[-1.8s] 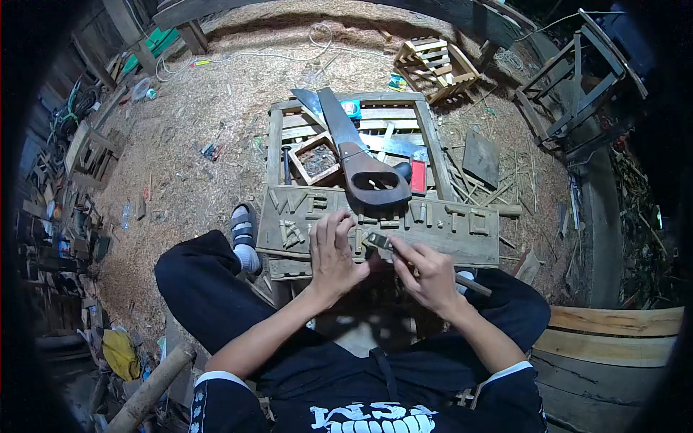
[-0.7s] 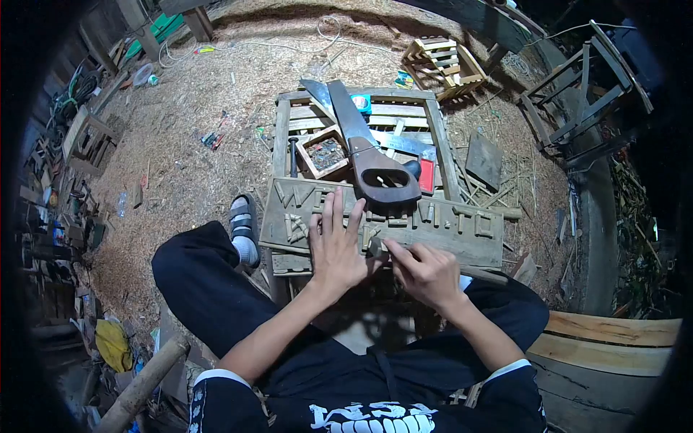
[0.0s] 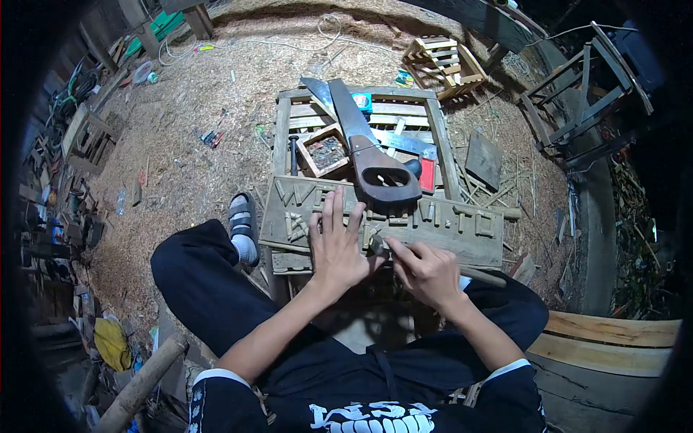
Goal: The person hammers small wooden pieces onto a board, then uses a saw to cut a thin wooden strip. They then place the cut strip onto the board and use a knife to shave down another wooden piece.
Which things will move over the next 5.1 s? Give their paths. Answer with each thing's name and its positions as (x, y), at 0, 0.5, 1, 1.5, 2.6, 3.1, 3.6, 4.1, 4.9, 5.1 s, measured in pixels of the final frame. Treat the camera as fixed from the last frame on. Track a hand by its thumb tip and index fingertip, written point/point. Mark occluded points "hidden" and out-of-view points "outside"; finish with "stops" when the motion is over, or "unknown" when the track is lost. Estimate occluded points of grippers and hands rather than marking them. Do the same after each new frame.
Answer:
left hand: (384, 249)/(360, 199) (383, 248)/(359, 201) (384, 248)/(358, 203) (383, 249)/(357, 204) (381, 248)/(357, 204) (380, 246)/(360, 204) (376, 251)/(376, 236) (375, 249)/(372, 233) (381, 253)/(375, 225) (380, 251)/(369, 209)
right hand: (398, 262)/(389, 237) (403, 256)/(396, 230) (400, 259)/(392, 235) (401, 257)/(391, 234) (402, 252)/(398, 224) (413, 245)/(410, 220) (414, 244)/(411, 219) (412, 244)/(411, 221) (415, 246)/(414, 222) (418, 246)/(415, 221)

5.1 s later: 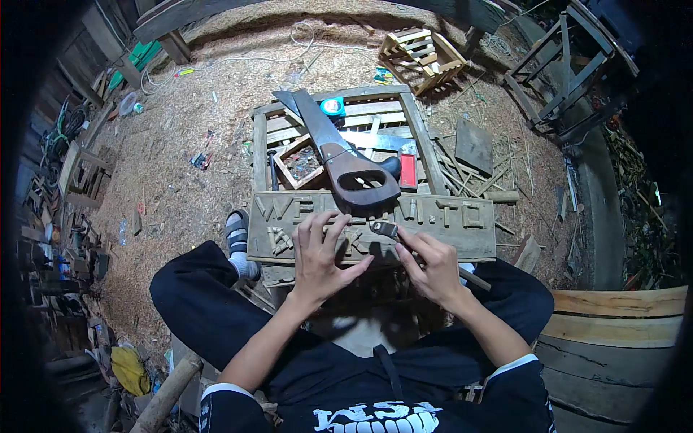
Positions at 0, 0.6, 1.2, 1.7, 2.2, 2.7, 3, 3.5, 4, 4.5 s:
left hand: (364, 255)/(345, 214) (362, 248)/(337, 201) (365, 246)/(338, 206) (364, 247)/(338, 209) (363, 250)/(337, 211) (362, 247)/(336, 207) stops
right hand: (400, 246)/(393, 221) (390, 255)/(380, 228) (389, 254)/(382, 229) (390, 251)/(383, 226) (389, 251)/(382, 228) (383, 258)/(371, 232) (384, 255)/(369, 228) (384, 258)/(368, 236) (384, 260)/(367, 237) (384, 254)/(375, 231)

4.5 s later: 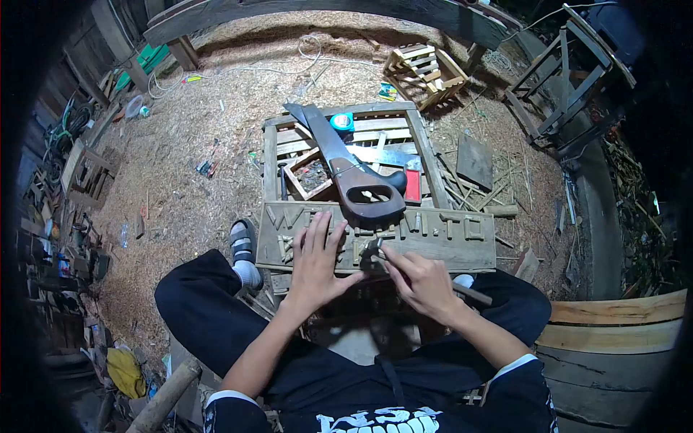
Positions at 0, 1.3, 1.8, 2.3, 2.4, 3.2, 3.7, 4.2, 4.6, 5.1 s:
hammer with wooden handle: (420, 272) (419, 263) (421, 269) (431, 264) (432, 262) (432, 264) (430, 264) (422, 276) stops
left hand: (362, 273)/(342, 217) (364, 270)/(343, 217) (365, 271)/(345, 217) (369, 269)/(366, 246) (368, 267)/(369, 248) (372, 263)/(371, 253) (371, 259)/(356, 223) (367, 276)/(346, 212) (362, 272)/(335, 207) (362, 273)/(334, 206)
right hand: (391, 264)/(383, 242) (403, 255)/(400, 235) (402, 258)/(398, 238) (401, 252)/(396, 223) (403, 248)/(399, 219) (406, 249)/(402, 223) (404, 247)/(401, 221) (393, 268)/(385, 241) (392, 268)/(382, 240) (396, 265)/(388, 240)

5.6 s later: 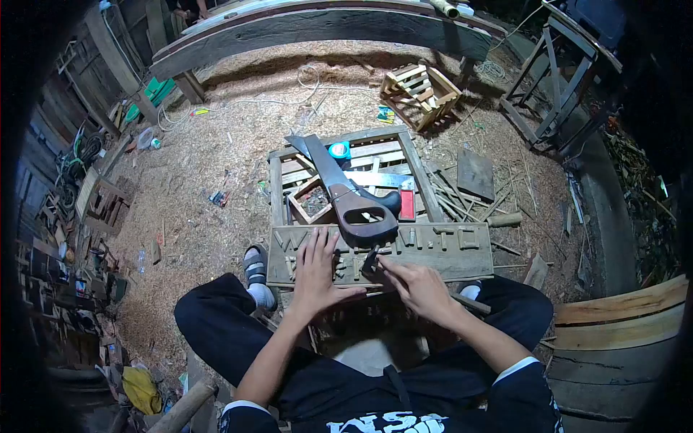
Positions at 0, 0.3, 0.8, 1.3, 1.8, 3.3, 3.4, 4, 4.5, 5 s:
hammer with wooden handle: (422, 281) (426, 269) (439, 261) (434, 262) stops
left hand: (363, 287)/(334, 227) (364, 288)/(340, 230) (362, 277)/(365, 267) (341, 266)/(344, 235) (322, 246)/(332, 223) (335, 260)/(330, 210) (323, 247)/(319, 207) (329, 277)/(328, 251) (332, 277)/(332, 238) (329, 276)/(333, 238)
right hand: (392, 274)/(383, 256) (405, 254)/(400, 231) (421, 248)/(419, 217) (418, 243)/(423, 229) (413, 244)/(423, 219) (370, 275)/(372, 253) (369, 274)/(371, 252) (365, 269)/(363, 252) (344, 280)/(347, 268) (342, 279)/(348, 273)

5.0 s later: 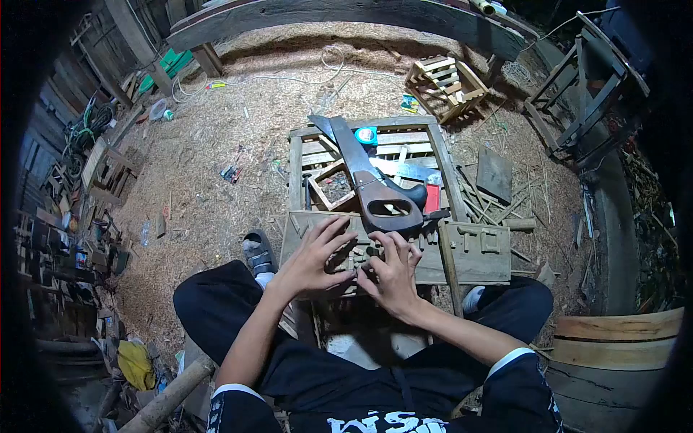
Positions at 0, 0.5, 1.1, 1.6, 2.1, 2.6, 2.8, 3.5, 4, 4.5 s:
left hand: (347, 269)/(356, 229) (349, 271)/(354, 249) (348, 271)/(352, 256) (348, 271)/(352, 255) (350, 272)/(355, 256) (350, 272)/(355, 256) (350, 272)/(356, 256) (348, 270)/(352, 241) (348, 269)/(352, 229) (348, 270)/(351, 227)
right hand: (360, 273)/(368, 267) (363, 275)/(369, 264) (361, 273)/(367, 261) (361, 272)/(368, 262) (361, 270)/(368, 260) (361, 271)/(368, 263) (351, 297)/(358, 288) (365, 274)/(365, 260) (363, 275)/(366, 260) (359, 274)/(365, 264)

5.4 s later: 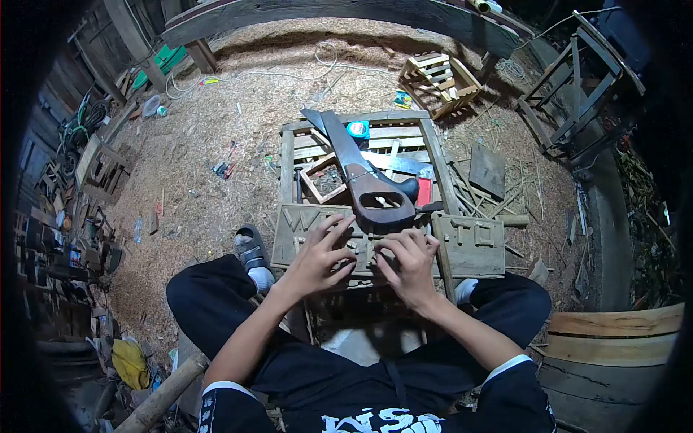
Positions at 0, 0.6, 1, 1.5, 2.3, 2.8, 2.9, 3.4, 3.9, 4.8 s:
hammer with wooden handle: (443, 253) (443, 253) (443, 253) (444, 260) (438, 245) (424, 207) (413, 206) (318, 226) (288, 246) (334, 215)
left hand: (350, 265)/(350, 255) (370, 262)/(387, 244) (393, 266)/(412, 248) (381, 252)/(401, 236) (335, 239)/(348, 211) (324, 245)/(332, 218) (331, 253)/(336, 220) (327, 269)/(317, 217) (313, 270)/(300, 219) (314, 274)/(302, 223)
right hand: (380, 256)/(381, 245) (401, 254)/(406, 240) (455, 253)/(460, 237) (437, 263)/(438, 238) (398, 247)/(397, 227) (400, 221)/(394, 214) (396, 222)/(382, 217) (326, 243)/(331, 238) (300, 258)/(301, 246) (322, 243)/(323, 236)

